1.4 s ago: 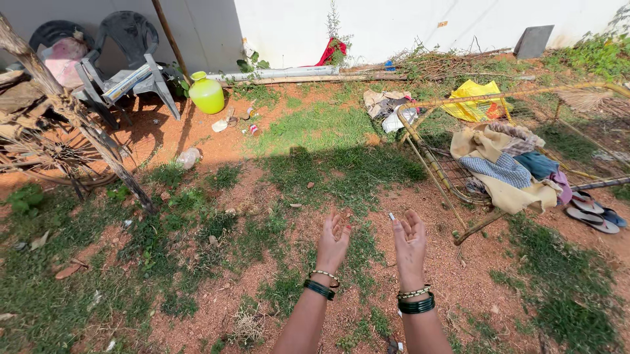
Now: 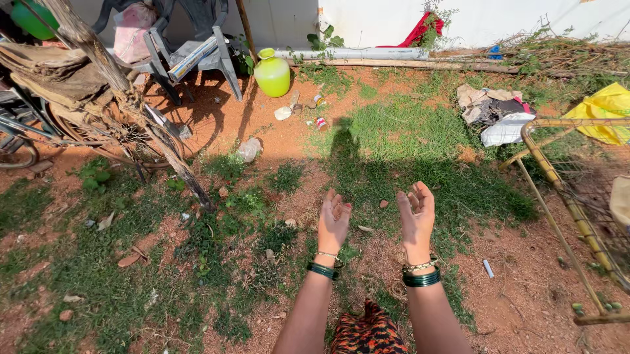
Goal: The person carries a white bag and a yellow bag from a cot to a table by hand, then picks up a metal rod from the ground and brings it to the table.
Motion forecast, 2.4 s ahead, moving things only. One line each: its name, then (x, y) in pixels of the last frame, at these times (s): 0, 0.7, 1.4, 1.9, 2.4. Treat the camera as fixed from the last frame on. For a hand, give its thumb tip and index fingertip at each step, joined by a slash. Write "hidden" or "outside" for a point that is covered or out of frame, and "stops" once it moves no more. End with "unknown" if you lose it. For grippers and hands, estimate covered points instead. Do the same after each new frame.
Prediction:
left hand: (349, 205)/(330, 189) (329, 132)/(315, 125) (320, 95)/(307, 92) (317, 86)/(305, 84) (324, 80)/(313, 78)
right hand: (400, 195)/(418, 182) (366, 116)/(381, 107) (346, 76)/(359, 71) (337, 68)/(350, 64) (343, 60)/(355, 58)

